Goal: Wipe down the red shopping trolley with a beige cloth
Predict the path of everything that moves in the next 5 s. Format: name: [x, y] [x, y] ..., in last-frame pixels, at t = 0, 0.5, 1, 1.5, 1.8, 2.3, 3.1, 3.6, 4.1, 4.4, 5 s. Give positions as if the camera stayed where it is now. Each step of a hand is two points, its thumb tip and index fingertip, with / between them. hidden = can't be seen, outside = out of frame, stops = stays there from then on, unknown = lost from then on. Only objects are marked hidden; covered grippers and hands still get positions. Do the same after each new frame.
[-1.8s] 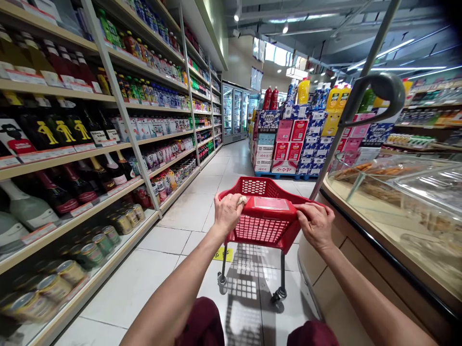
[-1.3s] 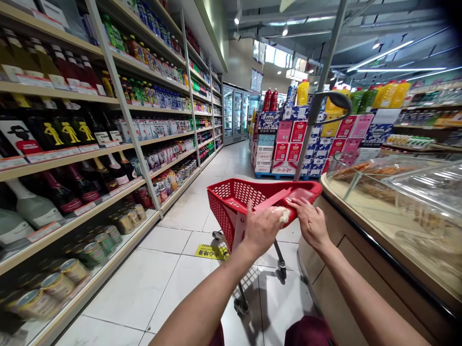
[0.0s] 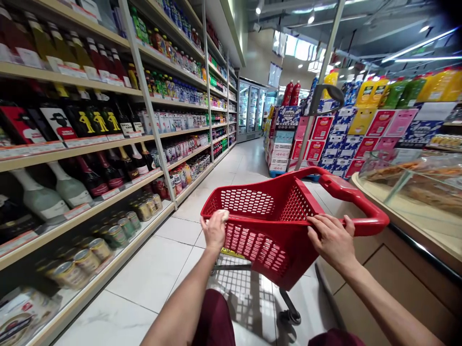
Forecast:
beige cloth: [224, 215] [250, 221] [230, 210] [240, 212] [267, 214] [338, 231] [335, 220] [322, 250] [333, 257] [340, 247] [321, 242]
left hand: [225, 223]/[230, 214] [237, 224]/[243, 217] [229, 216]/[231, 209] [242, 217]/[245, 210] [266, 219]/[270, 212] [325, 225]/[339, 218] [263, 230]/[272, 217] [266, 236]/[275, 221] [268, 239]/[277, 224] [268, 240]/[278, 225] [256, 238]/[266, 223]
right hand: [311, 227]/[309, 219] [321, 227]/[313, 223] [325, 225]/[314, 218] [340, 226]/[327, 215] [339, 229]/[325, 217] [329, 239]/[344, 218] [336, 237]/[322, 225] [328, 263]/[311, 254] [341, 273]/[322, 261] [343, 266]/[325, 254] [321, 267]/[308, 254]

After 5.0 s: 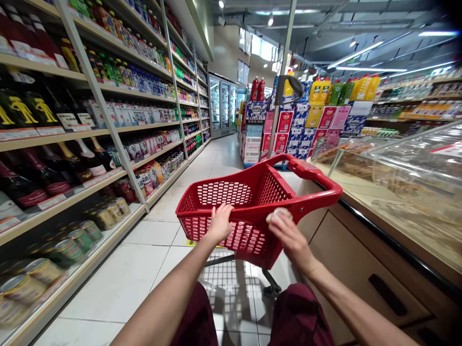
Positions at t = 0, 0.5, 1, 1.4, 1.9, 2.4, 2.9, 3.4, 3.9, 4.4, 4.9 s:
beige cloth: [278, 215] [255, 200] [218, 217] [195, 228] [225, 237] [246, 242] [263, 213] [271, 199] [312, 188] [310, 187] [283, 200]
left hand: [225, 224]/[234, 209] [212, 228]/[220, 210] [184, 226]/[192, 214] [175, 229]/[188, 214] [191, 229]/[202, 215] [211, 231]/[221, 213] [223, 232]/[233, 210] [225, 233]/[235, 211] [227, 233]/[235, 210] [233, 234]/[239, 211] [236, 234]/[243, 212]
right hand: [279, 236]/[268, 228] [253, 228]/[242, 220] [216, 240]/[209, 236] [195, 245]/[189, 240] [224, 249]/[218, 248] [244, 253]/[235, 248] [265, 238]/[254, 230] [275, 213]/[263, 206] [310, 201]/[299, 190] [307, 202]/[298, 195] [296, 209]/[285, 202]

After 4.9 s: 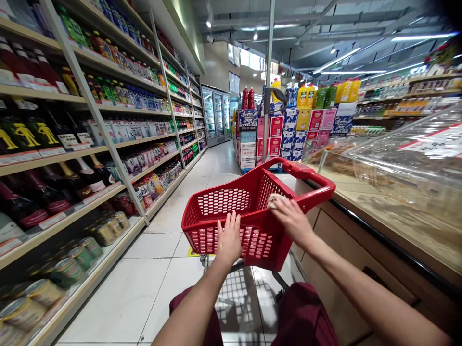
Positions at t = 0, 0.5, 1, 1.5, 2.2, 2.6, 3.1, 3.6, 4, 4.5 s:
red shopping trolley: [245, 213] [246, 211] [245, 213] [247, 212] [248, 210] [249, 210] [250, 210] stops
beige cloth: [275, 201] [301, 184] [266, 202] [270, 198] [261, 200] [256, 201] [274, 194] [242, 209] [236, 210] [247, 206]
left hand: [234, 237]/[239, 215] [236, 238]/[240, 215] [238, 237]/[240, 215] [232, 240]/[234, 217] [226, 239]/[229, 215] [224, 240]/[225, 217] [224, 241]/[225, 218] [223, 242]/[226, 219] [217, 243]/[218, 220] [206, 246]/[206, 224]
right hand: [287, 209]/[276, 203] [290, 201]/[283, 193] [273, 210]/[263, 203] [271, 210]/[263, 202] [267, 208]/[259, 202] [260, 209]/[252, 203] [266, 206]/[259, 198] [252, 216]/[242, 210] [246, 219]/[235, 213] [243, 217]/[235, 210]

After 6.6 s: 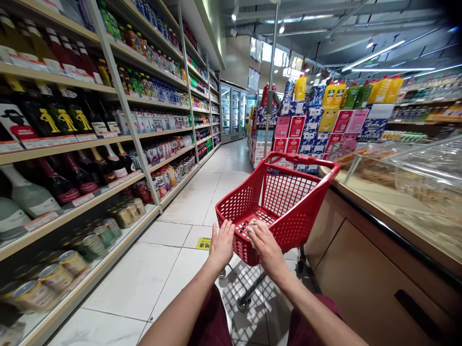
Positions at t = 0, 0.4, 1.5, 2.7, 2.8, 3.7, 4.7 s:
red shopping trolley: [273, 206] [267, 206] [259, 204] stops
beige cloth: [252, 227] [249, 229] [264, 227] [253, 227] [251, 240] [279, 245] [271, 227]
left hand: [229, 241]/[235, 226] [224, 238]/[230, 227] [246, 247]/[252, 227] [234, 237]/[244, 227] [233, 237]/[243, 228] [245, 242]/[248, 225] [246, 244]/[249, 226]
right hand: [255, 241]/[245, 230] [252, 242]/[243, 231] [268, 241]/[258, 230] [256, 258]/[246, 248] [256, 258]/[246, 248] [287, 260]/[279, 248] [279, 234]/[272, 223]

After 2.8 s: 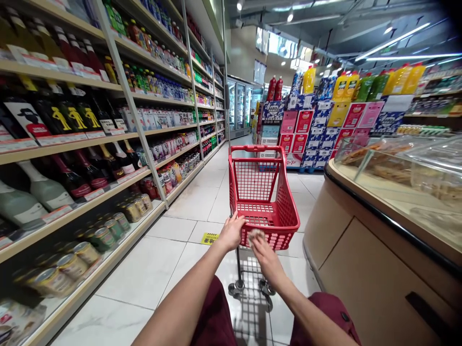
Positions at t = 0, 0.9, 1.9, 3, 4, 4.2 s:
beige cloth: [256, 235] [284, 241] [276, 223] [284, 226] [268, 223] [283, 225]
left hand: [237, 232]/[248, 224] [249, 238]/[252, 221] [250, 240]/[254, 222] [250, 240]/[255, 223] [251, 245]/[258, 225] [251, 245]/[257, 224]
right hand: [261, 253]/[250, 243] [292, 257]/[284, 244] [284, 231]/[277, 220] [285, 232]/[273, 222] [278, 236]/[268, 225] [285, 234]/[276, 222]

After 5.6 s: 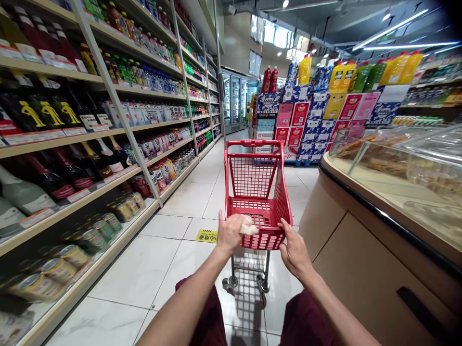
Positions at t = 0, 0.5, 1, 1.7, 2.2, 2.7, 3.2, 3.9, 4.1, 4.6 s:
beige cloth: [248, 227] [254, 225] [259, 222] [275, 227] [259, 224] [243, 219] [272, 228] [252, 222] [266, 221] [263, 229]
left hand: [244, 225]/[249, 219] [250, 228]/[255, 222] [258, 231]/[261, 221] [270, 232]/[273, 226] [259, 229]/[261, 222] [248, 222]/[252, 218] [264, 227]/[268, 223] [253, 221]/[256, 218] [263, 226]/[268, 220] [263, 228]/[265, 228]
right hand: [285, 243]/[281, 218] [285, 243]/[285, 219] [289, 243]/[291, 220] [287, 242]/[290, 222] [286, 243]/[289, 223] [286, 242]/[288, 223] [286, 242]/[286, 223] [286, 241]/[283, 224] [287, 239]/[285, 222] [289, 238]/[290, 221]

